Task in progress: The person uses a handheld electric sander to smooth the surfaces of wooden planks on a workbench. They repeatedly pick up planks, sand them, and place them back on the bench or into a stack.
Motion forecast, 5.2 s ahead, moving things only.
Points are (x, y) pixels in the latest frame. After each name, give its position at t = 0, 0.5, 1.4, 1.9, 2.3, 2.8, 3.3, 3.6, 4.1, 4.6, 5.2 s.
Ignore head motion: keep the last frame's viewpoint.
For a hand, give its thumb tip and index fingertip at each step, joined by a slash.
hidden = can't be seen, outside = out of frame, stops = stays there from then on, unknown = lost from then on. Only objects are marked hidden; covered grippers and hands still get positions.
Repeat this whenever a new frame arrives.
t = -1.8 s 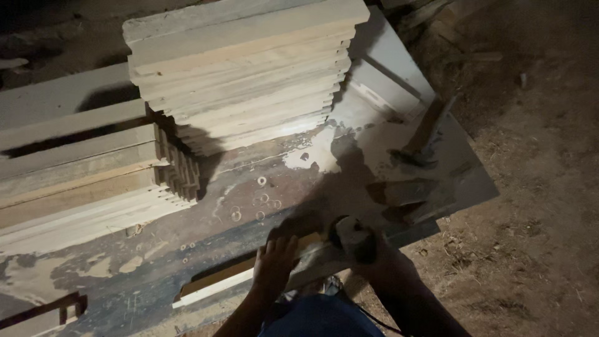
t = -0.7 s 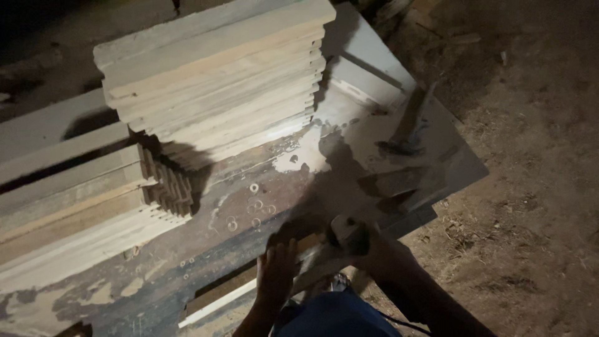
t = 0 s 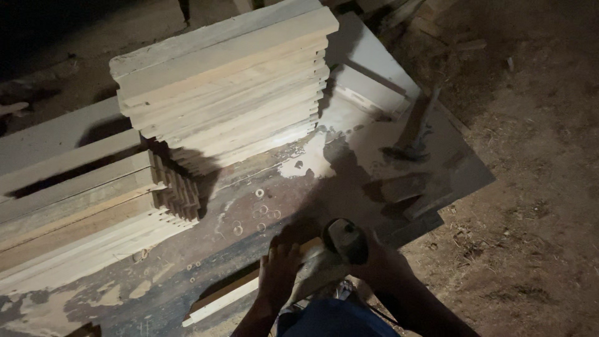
handheld electric disc sander: (347, 242) (364, 239) (336, 235) (334, 235) (333, 236) (335, 237) (341, 235) (333, 236) (343, 235) hidden hidden
pale notched wooden plank: (251, 284) (253, 282) (237, 279) (238, 277) (238, 278) (240, 278) (241, 278) (238, 280) (242, 278) (255, 281) outside
tan notched wooden plank: (75, 209) (75, 209) (75, 209) (75, 209) (75, 209) (75, 209) (75, 209) (75, 209) (75, 209) (75, 209) (36, 271)
left hand: (299, 267)/(295, 244) (295, 265)/(293, 247) (291, 264)/(284, 244) (290, 264)/(286, 245) (292, 263)/(287, 246) (291, 265)/(286, 247) (290, 264)/(284, 244) (290, 266)/(283, 247) (290, 264)/(285, 241) (276, 277)/(274, 254) (107, 274)/(93, 250)
right hand: (346, 268)/(359, 228) (360, 258)/(371, 223) (337, 261)/(347, 222) (334, 266)/(346, 227) (332, 262)/(342, 222) (338, 265)/(350, 226) (340, 262)/(356, 227) (337, 263)/(345, 229) (341, 256)/(355, 231) (315, 259)/(324, 222) (321, 229)/(329, 194)

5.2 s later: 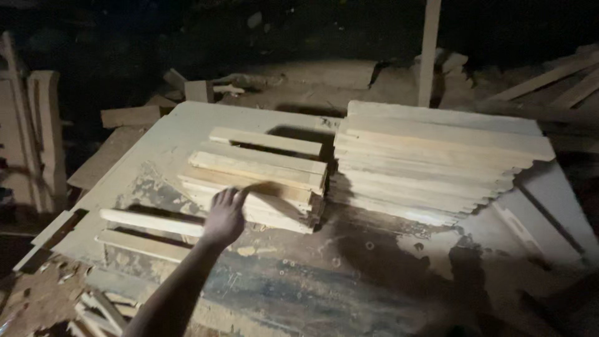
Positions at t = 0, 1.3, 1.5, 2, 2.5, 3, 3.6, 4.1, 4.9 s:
handheld electric disc sander: hidden (418, 292) (406, 282) (313, 295) (362, 294) (398, 285) (325, 290) (309, 294) (352, 292)
tan notched wooden plank: (247, 183) (346, 280) (334, 278) (321, 267) (313, 267) (310, 264) (325, 270) (316, 270) (312, 274)
left hand: (239, 211)/(244, 190) (306, 300)/(298, 276) (260, 300)/(259, 287) (267, 299)/(275, 294) (274, 301)/(276, 297) (271, 300)/(275, 299) (260, 297)/(283, 298) (259, 298)/(281, 302) (267, 301)/(274, 306)
right hand: (408, 291)/(430, 268) (410, 309)/(432, 273) (399, 300)/(419, 266) (312, 321)/(326, 280) (358, 318)/(374, 280) (392, 305)/(411, 277) (323, 314)/(340, 275) (306, 318)/(320, 278) (346, 312)/(365, 278)

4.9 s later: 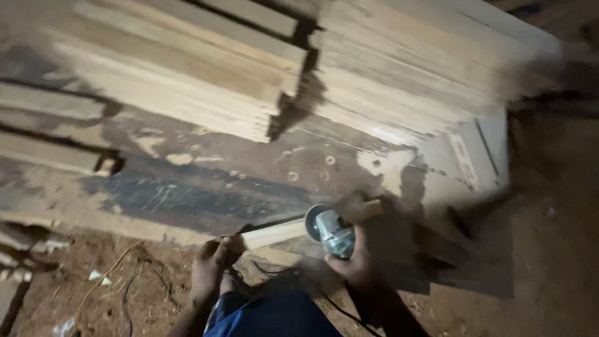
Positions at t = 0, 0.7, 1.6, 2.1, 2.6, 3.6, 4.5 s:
handheld electric disc sander: (333, 234) (378, 231) (299, 235) (405, 211) (392, 228) (283, 247) (389, 228)
tan notched wooden plank: (303, 227) (310, 225) (317, 220) (312, 214) (318, 229) (330, 220) (308, 229)
left hand: (225, 240)/(232, 243) (240, 252)/(251, 241) (242, 245)/(239, 232) (240, 245)/(238, 238) (257, 254)/(255, 237) (260, 249)/(262, 236) (247, 255)/(248, 243)
right hand: (326, 255)/(349, 219) (371, 255)/(389, 233) (298, 265)/(322, 225) (396, 235)/(411, 223) (383, 247)/(408, 215) (280, 276)/(299, 228) (380, 248)/(400, 226)

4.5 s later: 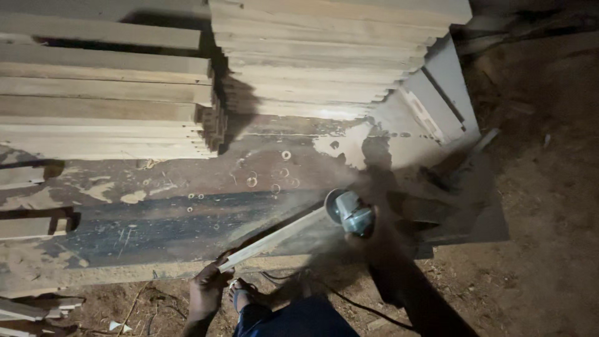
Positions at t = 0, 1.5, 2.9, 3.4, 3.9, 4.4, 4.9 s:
handheld electric disc sander: (353, 214) (283, 244) (261, 251) (361, 211) (418, 210) (399, 222) (360, 219)
tan notched wooden plank: (285, 234) (292, 224) (308, 216) (286, 233) (300, 222) (321, 230) (317, 225)
left hand: (229, 274)/(228, 263) (226, 271)/(225, 253) (243, 260)/(243, 250) (232, 270)/(229, 251) (227, 255)/(220, 241) (249, 267)/(252, 253) (255, 254)/(254, 240)
right hand: (347, 237)/(364, 209) (285, 267)/(299, 226) (264, 278)/(274, 228) (358, 235)/(370, 214) (412, 228)/(431, 209) (392, 244)/(415, 213) (357, 243)/(372, 207)

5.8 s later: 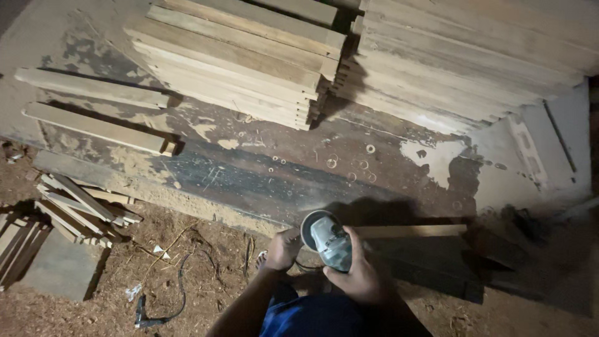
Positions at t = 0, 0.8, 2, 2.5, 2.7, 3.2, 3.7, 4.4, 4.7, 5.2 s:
handheld electric disc sander: (330, 242) (334, 243) (409, 244) (488, 254) (494, 252) (407, 238) (481, 254) (463, 259) (449, 251) (438, 238)
tan notched wooden plank: (382, 232) (377, 233) (376, 232) (375, 231) (374, 228) (378, 229) (370, 230) (322, 215) (327, 220) (328, 220)
left hand: (307, 239)/(306, 236) (301, 240)/(297, 239) (320, 247)/(307, 227) (318, 241)/(308, 224) (317, 239)/(308, 222) (319, 241)/(312, 221) (317, 243)/(310, 224) (259, 227)/(239, 203) (324, 228)/(328, 202) (334, 227)/(336, 206)
right hand: (329, 271)/(349, 228) (334, 274)/(358, 233) (406, 270)/(419, 253) (480, 269)/(488, 249) (486, 259)/(505, 236) (406, 264)/(410, 244) (477, 258)/(468, 247) (474, 276)/(459, 269) (460, 258)/(439, 261) (451, 245)/(432, 249)

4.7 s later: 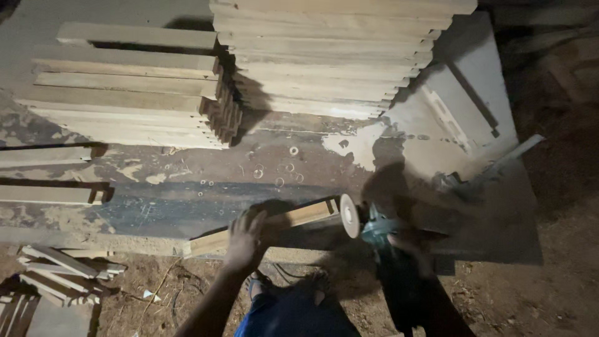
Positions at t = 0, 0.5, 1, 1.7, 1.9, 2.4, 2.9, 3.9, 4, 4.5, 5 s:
handheld electric disc sander: (379, 232) (364, 222) (371, 223) (366, 219) (363, 218) (358, 218) (358, 217) (356, 215) (356, 215) (369, 218) (385, 225)
tan notched wooden plank: (265, 227) (264, 228) (267, 223) (261, 237) (262, 236) (261, 238) (261, 238) (259, 237) (259, 237) (260, 237) (262, 246)
left hand: (264, 236)/(262, 211) (272, 233)/(270, 212) (273, 232)/(270, 210) (299, 235)/(295, 212) (302, 233)/(297, 212) (302, 236)/(297, 212) (300, 237)/(297, 213) (300, 235)/(296, 212) (300, 236)/(295, 214) (298, 236)/(294, 212) (300, 239)/(302, 219)
right hand: (389, 237)/(374, 244) (374, 226)/(363, 234) (375, 233)/(367, 235) (358, 242)/(386, 207) (354, 238)/(372, 208) (349, 239)/(373, 205) (353, 242)/(373, 206) (347, 233)/(369, 205) (349, 233)/(370, 203) (363, 237)/(385, 210) (375, 236)/(393, 207)

